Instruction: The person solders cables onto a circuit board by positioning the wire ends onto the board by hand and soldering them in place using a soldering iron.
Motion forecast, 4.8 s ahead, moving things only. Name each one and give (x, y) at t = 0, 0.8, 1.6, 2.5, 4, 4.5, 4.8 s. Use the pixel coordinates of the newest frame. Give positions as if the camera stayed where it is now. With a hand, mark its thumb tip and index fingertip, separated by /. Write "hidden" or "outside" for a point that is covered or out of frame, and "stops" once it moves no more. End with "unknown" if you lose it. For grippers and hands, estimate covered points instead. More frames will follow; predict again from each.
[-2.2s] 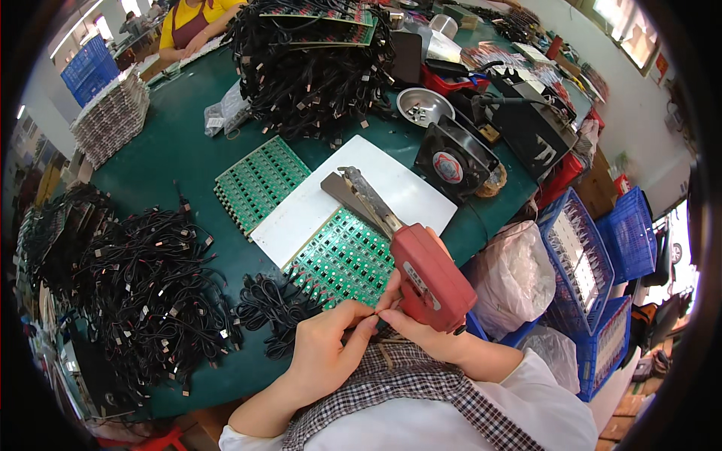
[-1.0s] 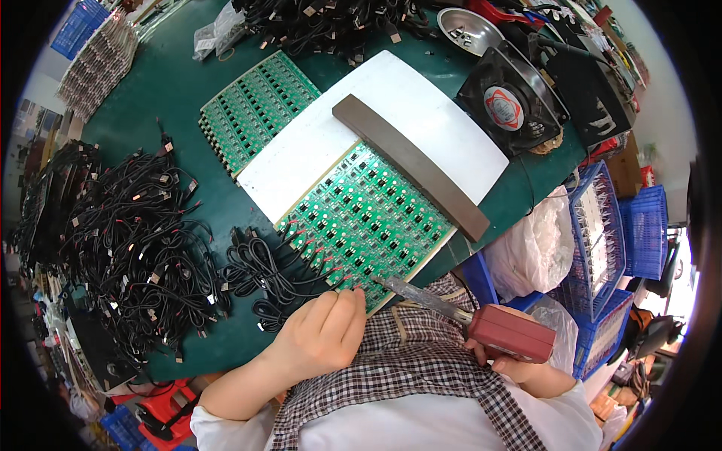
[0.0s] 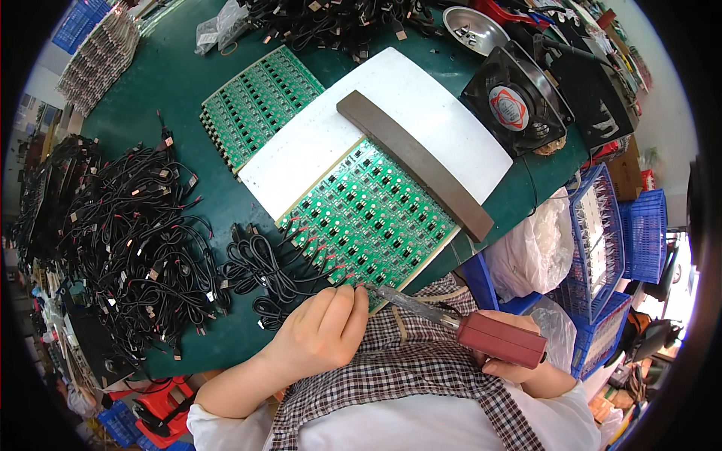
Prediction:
red soldering gun: (478, 331) (494, 320) (487, 325) (489, 323) (525, 295) (519, 303) (504, 320)
black USB cable: hidden hidden hidden hidden (176, 246) (327, 307) (294, 312)
left hand: (348, 308)/(357, 289) (355, 313)/(362, 296) (354, 317)/(364, 296) (355, 313)/(361, 297) (160, 202)/(167, 182) (339, 318)/(353, 296) (355, 321)/(370, 300)
right hand: (474, 378)/(475, 314) (504, 363)/(484, 307) (489, 369)/(480, 310) (489, 369)/(481, 309) (533, 336)/(517, 282) (525, 346)/(509, 294) (513, 362)/(493, 304)

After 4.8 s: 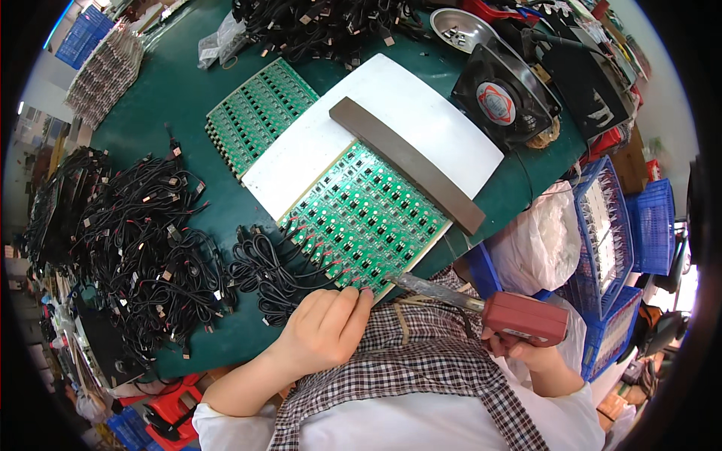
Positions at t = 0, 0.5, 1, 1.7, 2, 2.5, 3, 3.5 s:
red soldering gun: (501, 312) (488, 318) (481, 320) (500, 308) (510, 308) (489, 325) (488, 329) (500, 285)
right hand: (510, 355)/(491, 298) (495, 362)/(481, 305) (480, 364)/(480, 301) (506, 353)/(487, 299) (519, 351)/(496, 298) (494, 363)/(486, 304) (481, 372)/(482, 313) (499, 322)/(486, 286)

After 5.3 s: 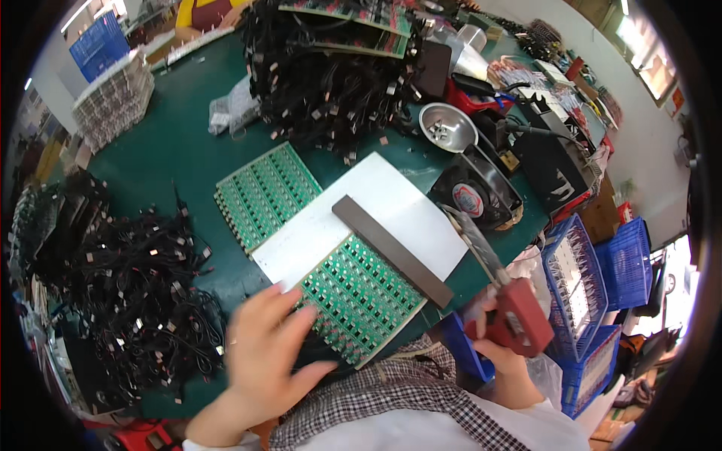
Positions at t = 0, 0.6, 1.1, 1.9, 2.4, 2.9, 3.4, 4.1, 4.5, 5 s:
red soldering gun: (513, 302) (461, 296) (492, 319) (482, 313) (467, 319) (437, 318) (427, 326) (429, 322) (436, 324) (427, 333)
black USB cable: hidden hidden (194, 287) (235, 277) (244, 220) (257, 240) (259, 240) stops
left hand: (309, 365)/(286, 321) (337, 401)/(308, 355) (214, 292)/(200, 295) (262, 265)/(262, 258) (278, 259)/(280, 249) (305, 298)/(312, 279) (303, 300)/(309, 282) (305, 292)/(310, 282) (311, 299)/(317, 283) (313, 301)/(320, 283)
right hand: (477, 347)/(501, 293) (450, 309)/(473, 287) (460, 336)/(502, 302) (466, 353)/(462, 316) (452, 362)/(445, 311) (427, 358)/(420, 305) (417, 362)/(417, 312) (420, 361)/(423, 304) (430, 361)/(430, 304) (421, 368)/(420, 318)

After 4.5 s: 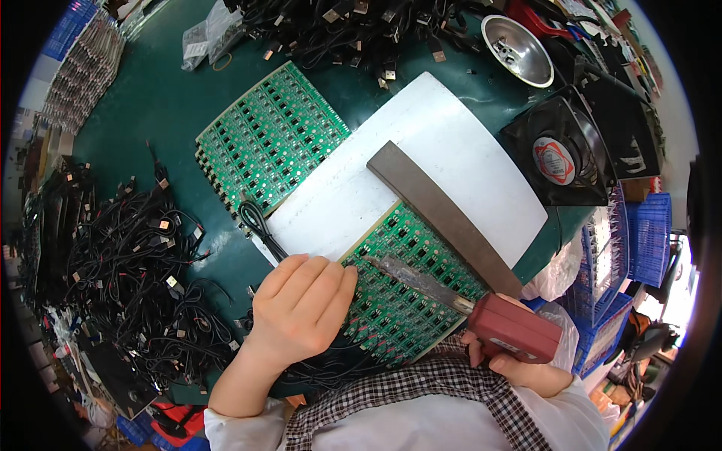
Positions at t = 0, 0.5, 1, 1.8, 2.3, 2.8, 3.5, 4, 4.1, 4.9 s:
red soldering gun: (493, 319) (480, 325) hidden hidden (590, 328) (582, 329) (580, 323) (598, 324) (612, 315) (629, 276)
black USB cable: (259, 228) (263, 226) (280, 236) (267, 238) stops
left hand: (338, 291)/(346, 271) (342, 291)/(350, 271) (380, 282)/(370, 276) (362, 252)/(356, 244) unknown
right hand: (481, 367)/(487, 289) (467, 369)/(473, 304) (361, 292)/(339, 265) (355, 313)/(327, 276) (515, 326)/(506, 291) (557, 353)/(572, 317) (562, 350)/(569, 314) (578, 352)/(585, 314) (592, 341)/(598, 303) (614, 277)/(628, 262)

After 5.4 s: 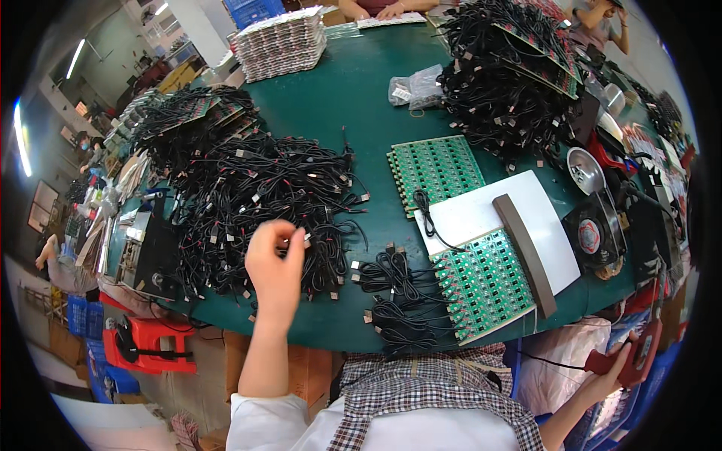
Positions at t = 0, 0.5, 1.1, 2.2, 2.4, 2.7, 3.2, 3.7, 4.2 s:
red soldering gun: (643, 346) (639, 355) (573, 346) (525, 340) (520, 341) (544, 337) (541, 335) (540, 335) (534, 337)
black USB cable: (289, 242) (308, 195) (393, 234) (398, 235) (399, 236) (399, 235) (399, 226) (395, 225) (402, 230)
left hand: (306, 238)/(298, 235) (314, 177)/(313, 169) (446, 274)/(461, 254) (445, 271)/(455, 259) (446, 270)/(455, 259) (445, 272)/(457, 259) (455, 261)/(458, 255) stops
right hand: (625, 346)/(636, 339) (620, 353)/(635, 343) (548, 363)/(554, 340) (504, 370)/(520, 327) (507, 361)/(525, 327) (518, 362)/(536, 324) (522, 359)/(531, 324) (522, 360)/(531, 322) (514, 364)/(530, 322)

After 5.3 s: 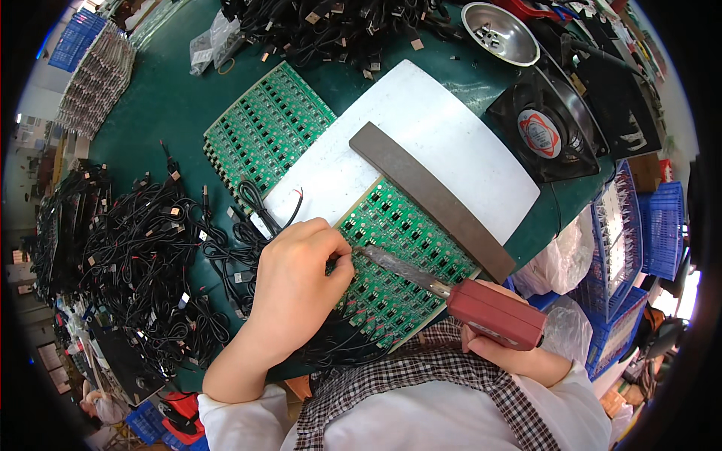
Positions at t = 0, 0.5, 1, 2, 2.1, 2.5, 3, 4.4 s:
red soldering gun: (473, 303) (507, 297) (510, 290) (475, 304) (475, 304) (467, 305) (499, 296) (473, 313)
black USB cable: (258, 206) (258, 206) (280, 222) (261, 213) stops
black USB cable: (243, 257) (240, 259) (244, 260) (251, 261) (251, 262) (251, 260) (250, 262) (258, 264)
left hand: (344, 261)/(337, 258) (336, 256)/(335, 252) (298, 213)/(288, 208) (334, 277)/(339, 252) (334, 276)/(340, 252) (335, 274)/(340, 252) (331, 276)/(339, 253) (338, 279)/(351, 262)
right hand: (460, 348)/(466, 285) (483, 343)/(492, 274) (492, 335)/(501, 268) (462, 350)/(464, 288) (461, 350)/(464, 288) (455, 349)/(462, 290) (480, 342)/(489, 273) (461, 356)/(472, 293)

